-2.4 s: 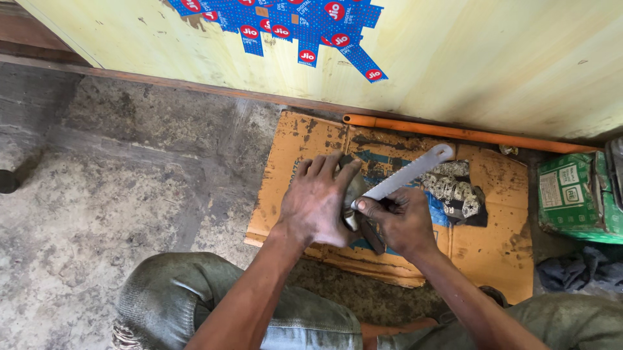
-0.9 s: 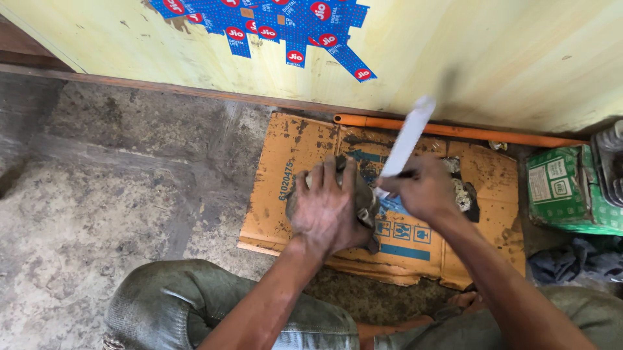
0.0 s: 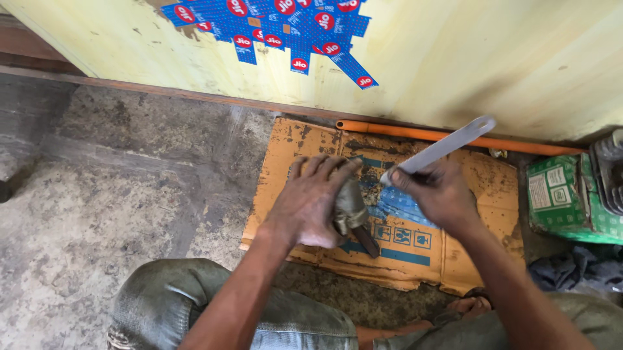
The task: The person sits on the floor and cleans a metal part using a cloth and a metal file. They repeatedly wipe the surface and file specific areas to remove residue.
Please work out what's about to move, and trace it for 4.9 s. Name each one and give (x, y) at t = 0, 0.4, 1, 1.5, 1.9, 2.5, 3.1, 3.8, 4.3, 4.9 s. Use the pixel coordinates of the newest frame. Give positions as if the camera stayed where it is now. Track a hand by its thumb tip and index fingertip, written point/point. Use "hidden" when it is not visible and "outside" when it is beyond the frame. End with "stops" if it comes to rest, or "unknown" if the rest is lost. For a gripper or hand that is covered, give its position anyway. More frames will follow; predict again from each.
grey cast metal cover: (341, 199) (334, 195) (323, 196) (329, 190) (330, 185) (326, 185) (326, 188) (329, 186) (334, 183) (331, 188)
flat serrated metal blade (file): (438, 151) (382, 175) (343, 186) (361, 180) (389, 227) (372, 254) stops
dark folded emery cloth: (366, 240) (366, 240) (366, 240) (366, 240) (366, 240) (373, 226) (334, 218) (346, 216) (349, 218) (356, 193)
left hand: (331, 241)/(355, 162) (347, 237)/(353, 162) (341, 219)/(353, 170) (344, 224)/(348, 164) (335, 219)/(333, 149) (333, 217)/(332, 152) (340, 214)/(331, 144) (339, 206)/(331, 147) (341, 205)/(331, 144) (346, 215)/(339, 152)
right hand: (395, 178)/(393, 174) (356, 200)/(357, 195) (346, 202)/(346, 194) (345, 208)/(341, 200) (397, 242)/(401, 228) (370, 217)/(368, 212) (340, 201)/(339, 200) (348, 199)/(346, 188) (346, 199)/(347, 200) (362, 193)/(359, 186)

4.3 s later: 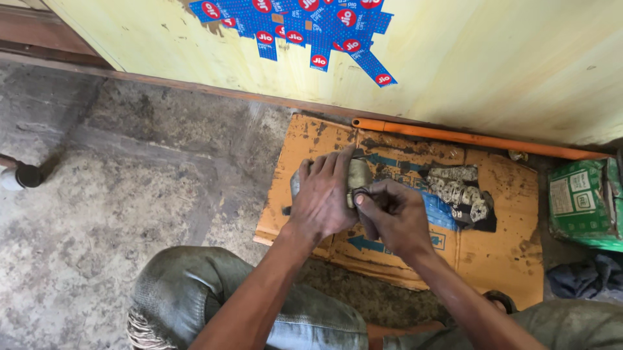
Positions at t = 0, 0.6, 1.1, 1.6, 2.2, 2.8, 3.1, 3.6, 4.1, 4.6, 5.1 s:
dark folded emery cloth: (367, 216) (374, 192) (360, 202) (369, 203) (365, 206) (368, 199) (368, 198) (379, 194) (367, 206) (383, 200) (369, 195)
left hand: (353, 205)/(343, 143) (358, 214)/(352, 151) (369, 223)/(365, 165) (369, 224)/(364, 170) (365, 223)/(372, 171) (372, 222)/(369, 169) (367, 219)/(370, 169) (375, 225)/(367, 168) (370, 223)/(372, 170) (368, 220)/(365, 162) (357, 209)/(358, 161)
right hand: (358, 198)/(359, 199) (374, 193)/(372, 185) (361, 201)/(360, 192) (373, 204)/(372, 196) (366, 201)/(365, 193) (369, 201)/(369, 192) (370, 202)/(369, 193) (383, 192)/(380, 183) (375, 203)/(365, 199) (392, 203)/(381, 202) (363, 189)/(364, 188)

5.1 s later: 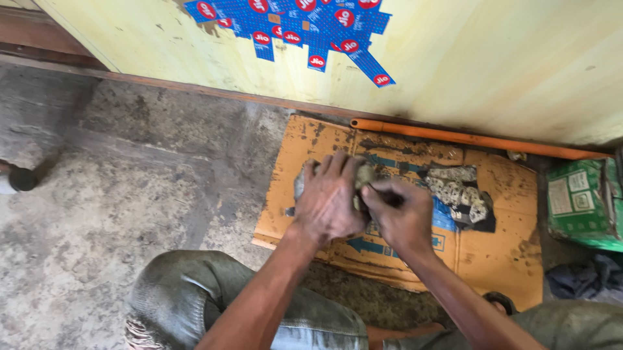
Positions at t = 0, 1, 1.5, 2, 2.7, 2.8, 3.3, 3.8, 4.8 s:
grey cast metal cover: (347, 189) (355, 188) (348, 195) (345, 197) (352, 197) (349, 196) (352, 199) stops
dark folded emery cloth: (374, 197) (381, 206) (364, 207) (358, 209) (366, 219) (366, 224) (370, 223) (368, 217) (384, 213)
left hand: (359, 211)/(361, 162) (364, 219)/(368, 164) (365, 213)/(377, 164) (341, 171)/(356, 151) (344, 172)/(353, 160) (344, 173)/(354, 161) (347, 176)/(357, 163) (345, 181)/(356, 161) (369, 182)/(337, 140)
right hand: (366, 191)/(366, 190) (375, 207)/(376, 212) (358, 206)/(358, 200) (349, 190)/(358, 186) (362, 195)/(363, 199) (359, 204)/(365, 206) (363, 205)/(366, 205) (361, 202)/(365, 202) (380, 195)/(385, 201)

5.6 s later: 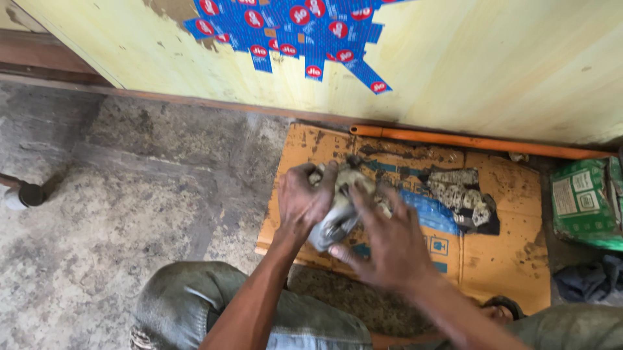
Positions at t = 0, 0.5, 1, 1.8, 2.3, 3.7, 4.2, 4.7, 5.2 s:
dark folded emery cloth: (365, 204) (364, 189) (356, 197) (360, 188) (361, 182) (358, 198) (361, 197) (368, 195) (374, 193)
left hand: (335, 163)/(326, 177) (334, 161)/(324, 172) (322, 150)/(313, 160) (338, 163)/(328, 170) (344, 163)/(335, 176) (338, 166)/(330, 182) (339, 167)/(330, 184) (339, 168)/(329, 185) (342, 171)/(322, 176)
right hand: (337, 250)/(358, 188) (370, 253)/(359, 175) (368, 252)/(357, 176) (372, 240)/(360, 169) (360, 234)/(359, 167) (379, 244)/(349, 191) (384, 224)/(354, 193) (383, 226)/(362, 188) (392, 215)/(369, 192)

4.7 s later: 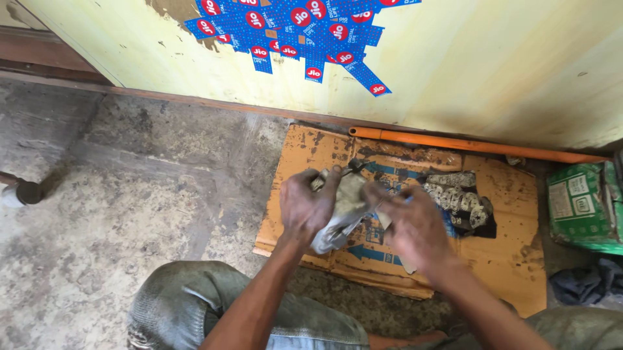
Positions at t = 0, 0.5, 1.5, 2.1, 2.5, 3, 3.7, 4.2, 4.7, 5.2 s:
grey cast metal cover: (342, 210) (344, 211) (361, 212) (365, 210) (354, 205) (330, 205) (351, 241) (350, 241) (360, 243) (363, 246)
dark folded emery cloth: (370, 195) (375, 193) (382, 191) (384, 193) (385, 201) (394, 182) (385, 192) (378, 211) (378, 199) (384, 209)
left hand: (341, 168)/(331, 185) (344, 171)/(324, 177) (359, 179)/(344, 192) (364, 184)/(350, 195) (345, 174)/(333, 187) (316, 152)/(315, 176) (356, 176)/(346, 191) (353, 173)/(350, 198) (361, 174)/(356, 207) (363, 183)/(363, 204)
right hand: (384, 226)/(363, 188) (393, 215)/(371, 192) (397, 251)/(394, 185) (401, 242)/(390, 177) (391, 233)/(386, 180) (389, 186)/(390, 177) (382, 198)/(379, 188) (374, 211)/(362, 203) (374, 203)/(371, 190) (392, 210)/(377, 204)

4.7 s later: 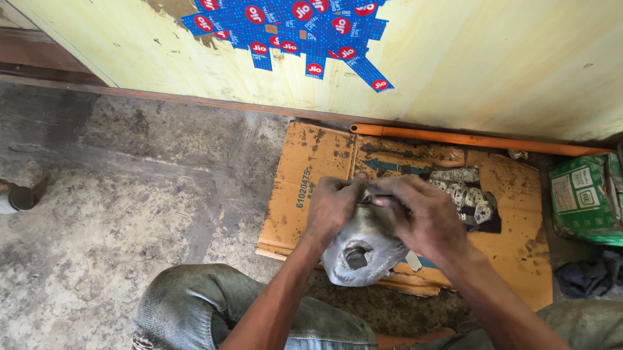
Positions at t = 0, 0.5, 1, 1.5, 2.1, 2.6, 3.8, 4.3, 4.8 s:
grey cast metal cover: (363, 243) (365, 246) (365, 248) (366, 247) (361, 242) (332, 230) (332, 195) (342, 193) (335, 191)
dark folded emery cloth: (380, 198) (386, 208) (383, 209) (386, 208) (409, 210) (386, 207) (415, 188) (390, 196) (417, 191)
left hand: (362, 174)/(358, 208) (364, 183)/(364, 203) (362, 185)/(362, 204) (360, 182)/(360, 204) (364, 181)/(358, 204) (369, 183)/(353, 184) (343, 214)/(336, 164) (345, 212)/(354, 155) (333, 204)/(338, 154)
right hand: (376, 203)/(373, 189) (394, 210)/(379, 204) (394, 211)/(376, 206) (402, 208)/(380, 202) (411, 204)/(403, 197) (380, 210)/(377, 201) (401, 185)/(398, 180) (378, 196)/(382, 187) (416, 177)/(414, 176)

